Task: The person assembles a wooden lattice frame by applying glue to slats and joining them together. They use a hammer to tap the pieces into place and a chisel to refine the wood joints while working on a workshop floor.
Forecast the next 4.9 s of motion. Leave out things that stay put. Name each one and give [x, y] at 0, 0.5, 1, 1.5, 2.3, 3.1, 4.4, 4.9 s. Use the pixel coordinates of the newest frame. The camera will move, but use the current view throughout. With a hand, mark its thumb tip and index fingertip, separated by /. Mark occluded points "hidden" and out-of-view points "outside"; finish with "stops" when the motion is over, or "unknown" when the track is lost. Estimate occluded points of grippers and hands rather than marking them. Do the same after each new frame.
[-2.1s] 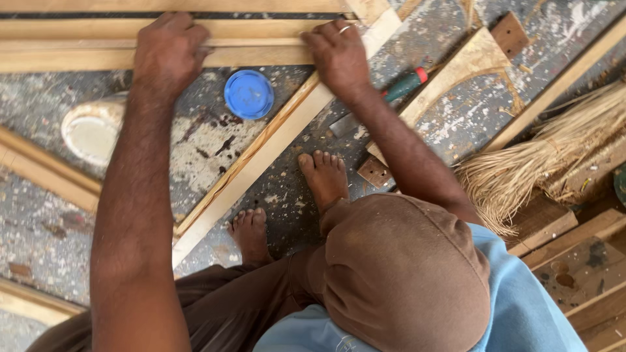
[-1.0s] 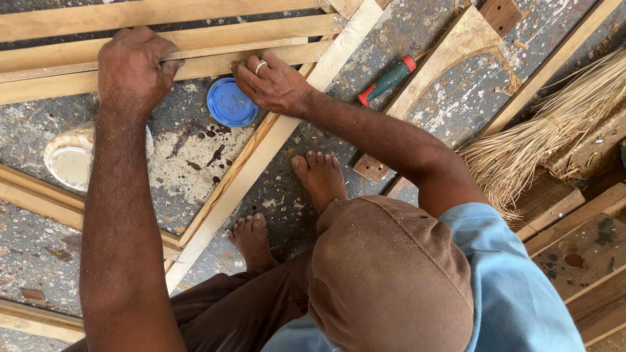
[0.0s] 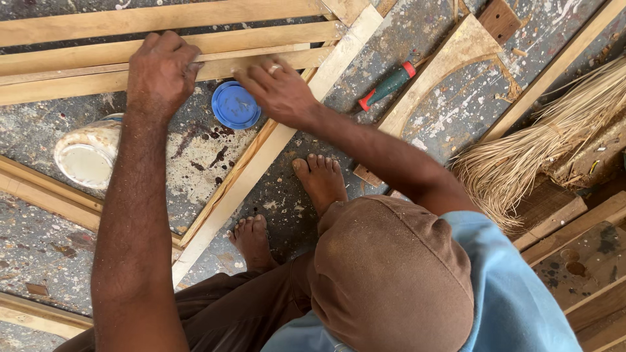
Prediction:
thin wooden strip: [125, 66] [148, 99] [142, 110] [125, 101] [95, 111] [108, 88] [108, 93] [104, 96]
left hand: [200, 65]/[194, 55] [184, 86]/[180, 81] [177, 97]/[167, 97] [175, 84]/[165, 85] [201, 71]/[194, 65] [220, 54]/[214, 43] [221, 51]/[222, 46] [221, 55]/[226, 51]
right hand: [259, 88]/[242, 70] [262, 50]/[257, 47] [245, 54]/[238, 48] [267, 44]/[251, 36] outside outside outside outside

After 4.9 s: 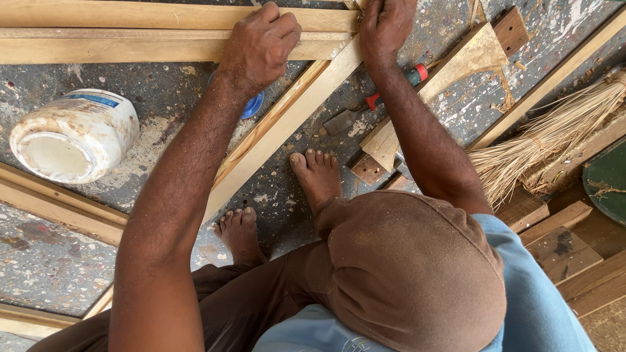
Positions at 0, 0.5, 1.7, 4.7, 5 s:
thin wooden strip: [147, 34] [145, 31] [128, 36] [246, 20] [246, 20]
left hand: [290, 34]/[297, 32] [302, 41]/[300, 22] [276, 51]/[266, 21] unknown
right hand: outside [393, 21]/outside [380, 71]/[358, 45] [344, 59]/[375, 17] [378, 86]/[401, 58]

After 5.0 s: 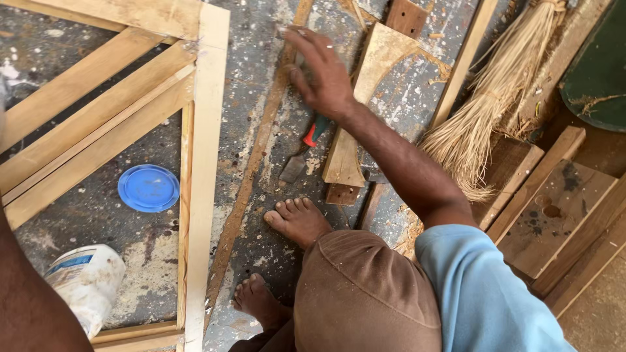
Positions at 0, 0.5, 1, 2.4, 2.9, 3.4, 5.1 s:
wooden template with curved cutout: [364, 88] [364, 88] [365, 87] [419, 135] stops
right hand: [295, 69]/[291, 32] [397, 90]/[402, 73] [345, 126]/[381, 87] [390, 65]/[423, 38] outside outside outside

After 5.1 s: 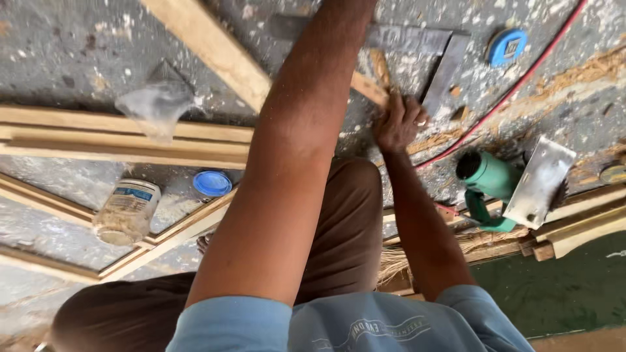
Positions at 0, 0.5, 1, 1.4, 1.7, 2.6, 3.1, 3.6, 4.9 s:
short reddish wooden stick: [368, 88] [321, 123] [280, 153] [255, 172] [258, 164] [264, 145] [267, 132] hidden hidden
small nails: hidden hidden [231, 173] [222, 156] [226, 161] [210, 174] [210, 174] [210, 174] [203, 158]
wooden lattice frame: [108, 171] [108, 171] [108, 171] [108, 171] [108, 171] [47, 154] [60, 146] [46, 152] [25, 92]
left hand: [369, 44]/[369, 32] [261, 205]/[259, 201] [242, 166]/[238, 163] [225, 155]/[222, 154] [224, 162]/[222, 156] [193, 137]/[179, 117] [190, 138]/[179, 118] [190, 135]/[176, 122] [203, 162]/[197, 157]

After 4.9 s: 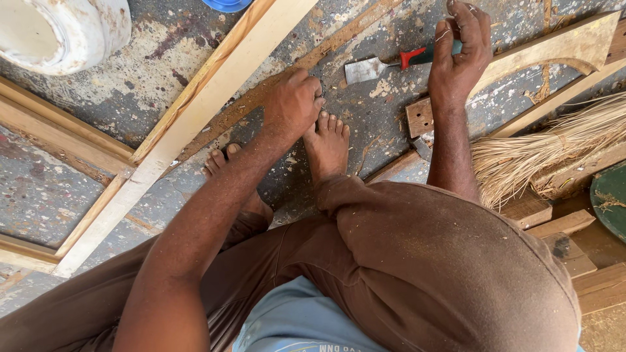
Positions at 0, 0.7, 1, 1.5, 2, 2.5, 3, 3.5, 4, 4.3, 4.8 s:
wooden-handled hammer: [398, 165] [398, 165] [398, 165] [398, 165] [401, 194] [394, 162] [395, 150] [398, 133] stops
small nails: [319, 99] [326, 90] [329, 86] [341, 64] [349, 10] outside outside outside outside outside outside
left hand: [321, 103]/[312, 98] [334, 89]/[340, 78] [342, 87]/[350, 78] [340, 69]/[348, 59] [354, 12]/outside outside outside outside outside outside outside
right hand: [444, 22]/[449, 6] [466, 65]/[475, 50] [455, 123]/[464, 109] [414, 172]/[422, 167] [368, 203]/[397, 198] [368, 184]/[397, 165] [370, 182]/[395, 155] [373, 174]/[395, 143] stops

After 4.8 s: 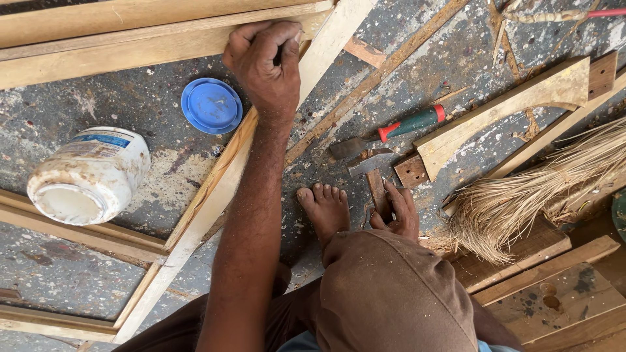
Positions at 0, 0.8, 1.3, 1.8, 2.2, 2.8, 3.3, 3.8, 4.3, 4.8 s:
wooden-handled hammer: [376, 185] [372, 94] [314, 42] [317, 41] [312, 40] [309, 43] [297, 48] [301, 38] [308, 42] [294, 47]
left hand: [302, 25]/[298, 23] [294, 20]/[288, 23] [291, 19]/outside [295, 21]/[262, 2] [298, 22]/outside [311, 80]/[260, 27] [306, 75]/[251, 23] [307, 75]/[255, 22] [305, 70]/[257, 19] [307, 71]/[259, 13]
right hand: [373, 212]/[387, 182] [394, 118]/[413, 83] [367, 49]/[355, 33] [365, 49]/[356, 28] [365, 49]/[357, 34] [358, 43]/[350, 29] [349, 44]/[337, 29] [351, 36]/[340, 20] [349, 43]/[344, 28] [348, 49]/[342, 34]

